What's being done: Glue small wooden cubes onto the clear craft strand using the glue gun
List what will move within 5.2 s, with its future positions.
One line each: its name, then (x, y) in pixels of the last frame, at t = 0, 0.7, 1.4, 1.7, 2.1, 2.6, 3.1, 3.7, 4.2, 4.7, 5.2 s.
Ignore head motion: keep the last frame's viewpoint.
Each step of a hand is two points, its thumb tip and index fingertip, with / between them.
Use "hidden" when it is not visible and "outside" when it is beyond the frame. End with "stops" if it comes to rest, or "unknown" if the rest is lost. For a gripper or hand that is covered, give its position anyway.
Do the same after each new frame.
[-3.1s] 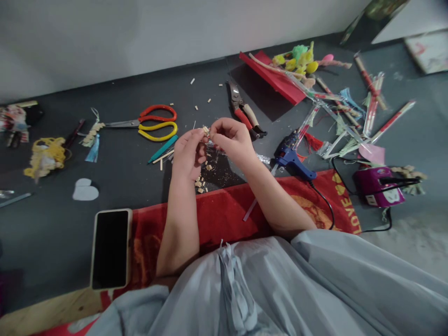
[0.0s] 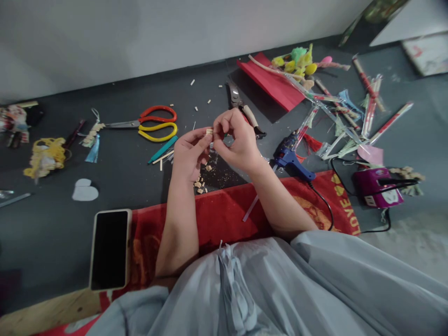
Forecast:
small wooden cube piece: (210, 132) (212, 131) (210, 131) (209, 131) (213, 139) (217, 143) (215, 135) (213, 132) stops
left hand: (214, 132)/(211, 131) (216, 133)/(214, 130) (211, 128)/(209, 130) (209, 128)/(207, 129) (220, 142)/(215, 144) (219, 141)/(215, 147) (217, 135)/(211, 144) (216, 134)/(208, 139) (215, 133)/(209, 137) (219, 137)/(212, 136) (217, 134)/(212, 134)
right hand: (211, 139)/(221, 136) (213, 138)/(221, 139) (216, 138)/(216, 138) (215, 131)/(214, 134) (215, 136)/(210, 136) (220, 146)/(211, 142) (215, 137)/(216, 136) (216, 132)/(219, 135) (215, 135)/(215, 135) (217, 129)/(222, 134) (214, 126)/(218, 133)

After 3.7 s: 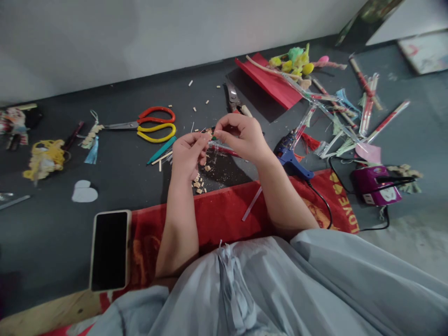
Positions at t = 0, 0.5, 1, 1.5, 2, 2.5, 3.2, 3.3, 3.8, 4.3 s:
small wooden cube piece: (211, 133) (210, 133) (213, 134) (213, 132) (211, 131) (209, 130) (130, 138) (117, 144) (112, 150) (112, 149)
left hand: (213, 134)/(207, 139) (213, 134)/(207, 137) (217, 137)/(210, 137) (215, 135)/(210, 134) (212, 135)/(209, 132) (212, 133)/(209, 130) (125, 135)/(139, 144) (108, 143)/(126, 151) (109, 149)/(120, 155) (109, 149)/(120, 154)
right hand: (214, 132)/(217, 135) (213, 136)/(213, 136) (215, 130)/(219, 134) (211, 126)/(216, 133) (209, 133)/(211, 132) (209, 132)/(211, 132) (192, 134)/(186, 132) (180, 130)/(176, 126) (158, 134)/(156, 123) (159, 135)/(155, 123)

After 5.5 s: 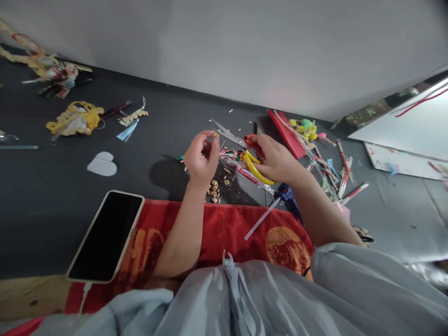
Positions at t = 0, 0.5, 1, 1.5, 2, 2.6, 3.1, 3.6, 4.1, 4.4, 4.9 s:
small wooden cube piece: (216, 134) (219, 137) (219, 135) (215, 134) (206, 129) (231, 145) (237, 147) (241, 147) (217, 135) (176, 133) (177, 132)
red and yellow scissors: (247, 147) (248, 148) (248, 147) (223, 140) (209, 135) (189, 129) stops
left hand: (217, 139)/(217, 136) (220, 141)/(220, 138) (219, 139)/(219, 137) (217, 135)/(215, 139) (208, 132)/(206, 133) (233, 144)/(228, 147) (241, 148)/(233, 150) (247, 147)/(236, 148) (219, 133)/(215, 140) (176, 133)/(178, 142) (177, 133)/(179, 140)
right hand: (240, 163)/(245, 146) (242, 161)/(246, 145) (243, 158)/(248, 148) (221, 145)/(228, 140) unknown

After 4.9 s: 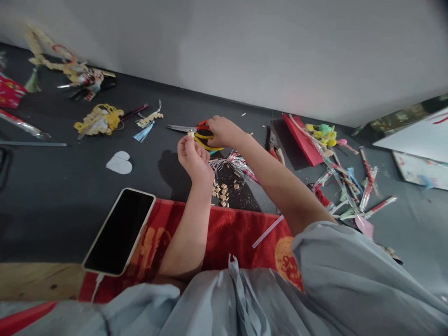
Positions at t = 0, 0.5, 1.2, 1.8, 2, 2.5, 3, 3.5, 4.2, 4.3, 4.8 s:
small wooden cube piece: (190, 134) (200, 131) (213, 135) (215, 135) (215, 135) (214, 135) (211, 134) (215, 133) (249, 153) stops
red and yellow scissors: (199, 132) (240, 134) (242, 144) (244, 144) (244, 144) (243, 144) (230, 133) (203, 129) stops
left hand: (190, 135)/(192, 142) (199, 131)/(199, 134) (214, 134)/(212, 136) (216, 133)/(213, 136) (216, 134)/(215, 137) (214, 133)/(215, 138) (211, 131)/(211, 137) (214, 131)/(215, 138) (249, 152)/(244, 160) (251, 152)/(246, 159) (251, 150)/(247, 154)
right hand: (210, 140)/(209, 130) (232, 154)/(237, 134) (235, 162)/(240, 141) (238, 159)/(240, 141) (236, 160)/(239, 141) (235, 160)/(238, 141) (227, 140)/(233, 134) (210, 134)/(212, 126) (249, 157)/(246, 149) (251, 157)/(247, 151) (255, 155)/(249, 152)

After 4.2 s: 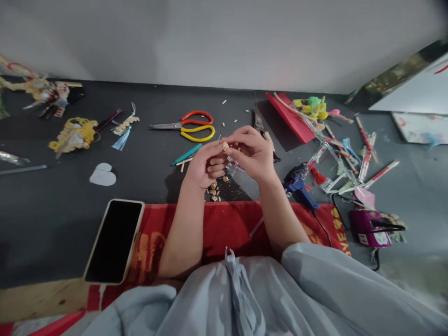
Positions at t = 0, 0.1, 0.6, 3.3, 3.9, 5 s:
small wooden cube piece: (225, 146) (227, 146) (228, 144) hidden (231, 148) (240, 147)
right hand: (224, 149)/(221, 142) (226, 149)/(223, 143) (232, 146)/(227, 143) (132, 123)/(119, 113) (233, 152)/(230, 141) (238, 150)/(238, 145)

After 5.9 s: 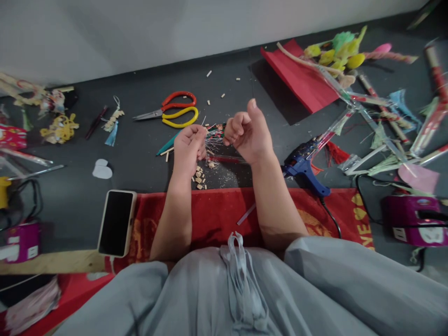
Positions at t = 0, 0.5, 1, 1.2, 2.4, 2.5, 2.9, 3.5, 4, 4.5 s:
small wooden cube piece: hidden hidden hidden (220, 127) (213, 130) (213, 130) (212, 133) (212, 133) (210, 137) (209, 136)
right hand: (245, 101)/(234, 132) (224, 126)/(235, 136) (230, 105)/(228, 136) (224, 113)/(221, 121) (211, 131)/(209, 129) (211, 131)/(208, 128) (209, 133)/(205, 132) (209, 133)/(204, 133) (207, 137)/(204, 138) (208, 137)/(203, 136)

